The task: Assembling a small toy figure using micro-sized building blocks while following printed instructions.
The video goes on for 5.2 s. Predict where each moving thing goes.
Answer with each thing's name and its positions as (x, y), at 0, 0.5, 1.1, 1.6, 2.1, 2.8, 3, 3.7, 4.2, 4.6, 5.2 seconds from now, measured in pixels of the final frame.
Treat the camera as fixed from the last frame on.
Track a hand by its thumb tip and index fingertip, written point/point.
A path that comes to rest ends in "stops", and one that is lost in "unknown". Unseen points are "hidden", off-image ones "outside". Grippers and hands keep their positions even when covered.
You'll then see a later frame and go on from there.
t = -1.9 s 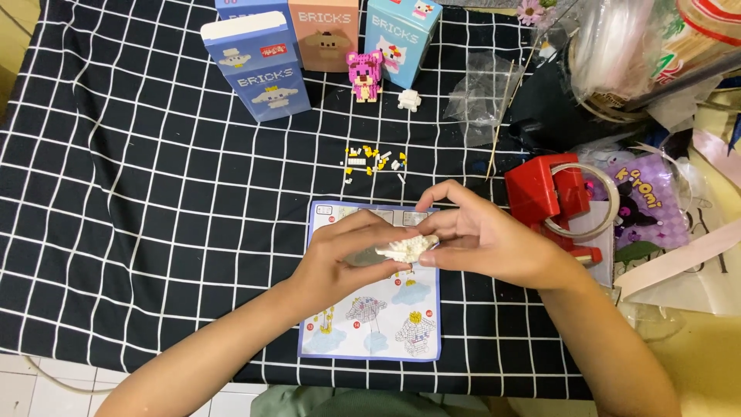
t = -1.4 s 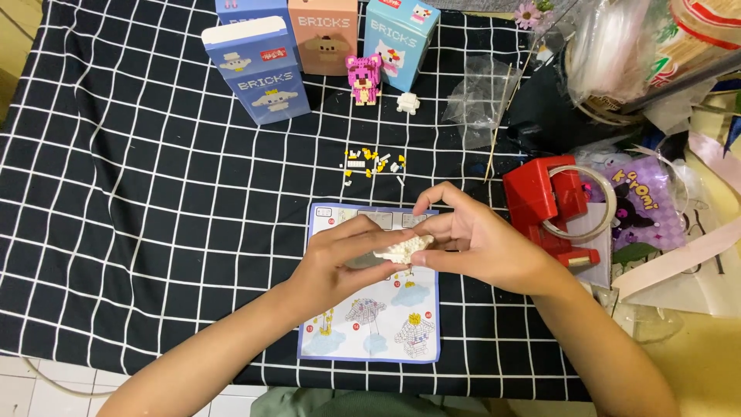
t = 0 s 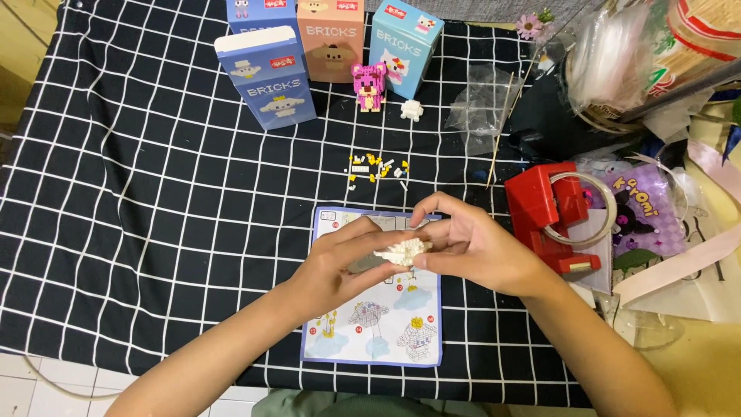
white micro-brick figure head: (404, 251) (396, 232) (368, 198) (379, 215) (387, 231) (388, 234) (387, 229) (384, 230) (344, 181) (340, 177) (334, 173)
left hand: (401, 267)/(409, 235) (396, 245)/(402, 211) (369, 213)/(368, 176) (384, 234)/(385, 198) (398, 252)/(398, 218) (398, 251)/(398, 217) (397, 244)/(398, 215) (393, 239)/(395, 212) (351, 194)/(346, 165) (341, 190)/(340, 164) (334, 186)/(334, 155)
right hand: (416, 266)/(411, 230) (413, 256)/(410, 198) (412, 271)/(421, 281) (415, 263)/(409, 268) (419, 239)/(408, 237) (415, 241)/(405, 241) (414, 234)/(401, 230) (400, 249)/(398, 225) (407, 270)/(400, 277) (435, 275)/(427, 278) (403, 262)/(390, 258)

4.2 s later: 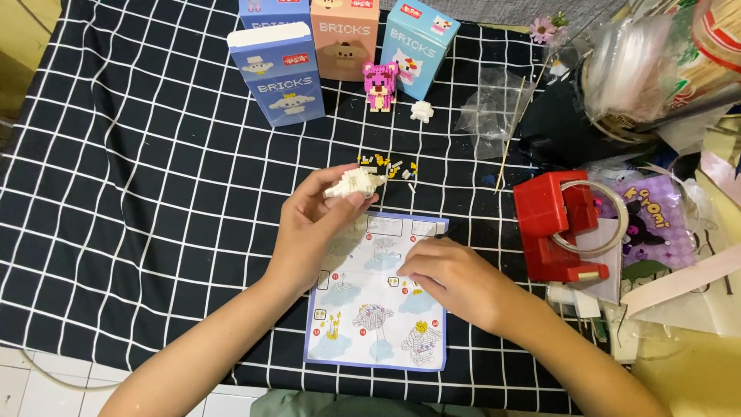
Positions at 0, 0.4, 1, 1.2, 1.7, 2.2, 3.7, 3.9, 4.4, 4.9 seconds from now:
white micro-brick figure head: (355, 183) (351, 179) (345, 175) (342, 173) (324, 162) (323, 165) (326, 165) (327, 166) (331, 168) (334, 169)
left hand: (363, 197)/(358, 166) (352, 193)/(352, 166) (345, 188)/(345, 156) (343, 186)/(340, 151) (312, 171)/(319, 141) (303, 173)/(319, 142) (307, 170)/(320, 143) (308, 170)/(323, 145) (313, 176)/(328, 148) (318, 175)/(330, 149)
right hand: (415, 274)/(407, 281) (442, 280)/(434, 282) (411, 265)/(397, 261) (412, 274)/(402, 271) (447, 297)/(410, 306) (417, 283)/(414, 290) (447, 267)/(430, 261) (443, 269)/(419, 260) (475, 249)/(455, 240) (467, 248)/(450, 233)

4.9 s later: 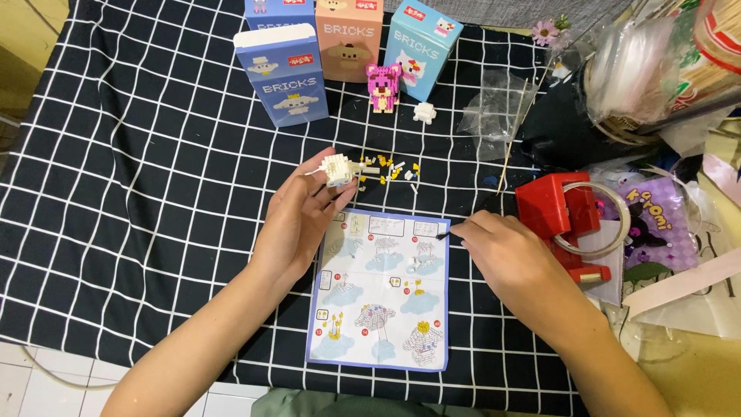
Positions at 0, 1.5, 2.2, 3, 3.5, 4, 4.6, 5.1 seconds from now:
white micro-brick figure head: (338, 169) (355, 178) (392, 227) (407, 263) (407, 261) (407, 257) (406, 249) (401, 249)
left hand: (323, 174)/(334, 149) (336, 191)/(353, 161) (383, 229)/(402, 205) (395, 251)/(419, 240) (397, 253)/(423, 240) (400, 265)/(422, 239) (403, 267)/(419, 237) (402, 258)/(418, 236)
right hand: (470, 249)/(453, 234) (425, 264)/(422, 266) (434, 275)/(428, 258) (431, 291)/(424, 276) (426, 278)/(417, 265) (422, 279)/(416, 268) (422, 278)/(412, 265) (411, 268)/(406, 258)

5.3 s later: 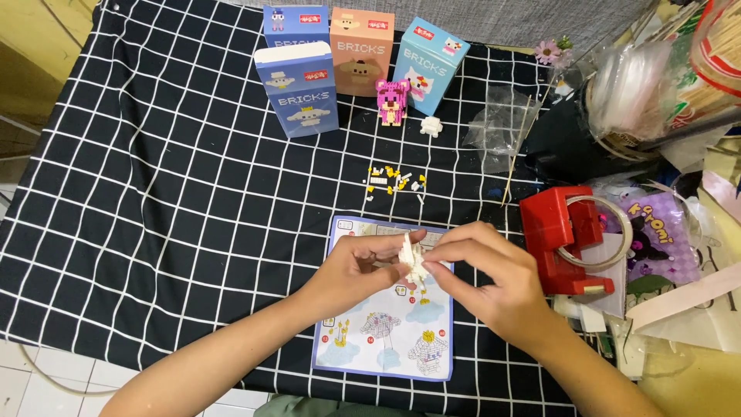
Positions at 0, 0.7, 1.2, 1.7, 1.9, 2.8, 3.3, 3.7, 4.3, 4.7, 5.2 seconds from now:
white micro-brick figure head: (412, 259) (405, 236) (402, 232) (409, 240) (408, 244) (403, 253) (407, 258) (407, 254) (400, 233) (394, 231) (327, 165)
left hand: (408, 268)/(426, 246) (404, 255)/(413, 223) (401, 252)/(405, 208) (406, 260)/(412, 228) (410, 265)/(414, 230) (407, 278)/(403, 243) (413, 279)/(407, 246) (416, 276)/(413, 240) (396, 250)/(406, 205) (390, 241)/(402, 216) (317, 174)/(331, 150)
right hand: (430, 269)/(426, 256) (419, 272)/(413, 248) (418, 267)/(404, 244) (422, 259)/(417, 254) (420, 261)/(417, 255) (418, 272)/(415, 258) (422, 273)/(417, 265) (422, 272)/(417, 263) (454, 252)/(446, 239) stops

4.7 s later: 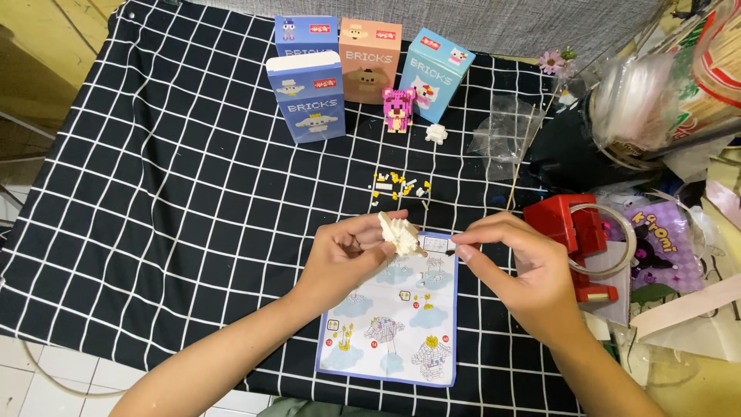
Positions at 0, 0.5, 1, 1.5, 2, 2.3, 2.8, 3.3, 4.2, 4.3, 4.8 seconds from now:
white micro-brick figure head: (399, 235) (334, 169) (340, 179) (311, 162) (312, 163) (325, 171) (333, 176) (340, 179) (365, 201) (365, 202) (377, 219)
tiny white brick: (421, 283) (421, 283) (421, 283) (421, 283) (412, 281) (414, 263) (413, 266) (428, 274) (430, 279) (430, 279) (433, 274)
left hand: (395, 246)/(407, 221) (325, 179)/(338, 155) (332, 183)/(342, 161) (303, 167)/(313, 162) (308, 166)/(308, 173) (319, 170)/(326, 173) (329, 174)/(334, 175) (342, 181)/(338, 171) (375, 222)/(359, 187) (378, 224)/(360, 188) (390, 244)/(374, 209)
right hand: (461, 252)/(455, 242) (460, 252)/(449, 242) (452, 248)/(449, 244) (436, 275)/(426, 273) (426, 290)/(406, 291) (438, 273)/(418, 271) (434, 272)/(417, 275) (437, 280)/(432, 283) (437, 292)/(433, 289) (439, 292)/(432, 288) (437, 288)/(432, 282)

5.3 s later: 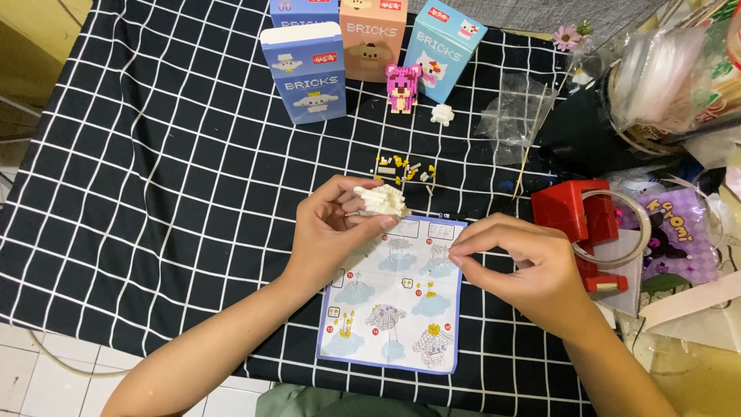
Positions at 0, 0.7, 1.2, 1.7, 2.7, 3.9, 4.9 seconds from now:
white micro-brick figure head: (381, 200) (366, 176) (363, 172) (365, 173) (381, 185) (373, 175) (333, 165)
tiny white brick: (450, 255) (462, 243) (463, 242) (468, 243) (469, 239) (472, 234) (420, 256)
left hand: (393, 223)/(380, 191) (365, 191)/(363, 157) (359, 187)/(359, 153) (360, 188)/(360, 154) (374, 198)/(381, 166) (358, 180)/(367, 161) (307, 159)/(326, 168)
right hand: (455, 264)/(451, 253) (466, 251)/(465, 242) (471, 250)/(467, 240) (476, 251)/(470, 241) (473, 248)/(471, 237) (477, 245)/(476, 229) (431, 263)/(421, 260)

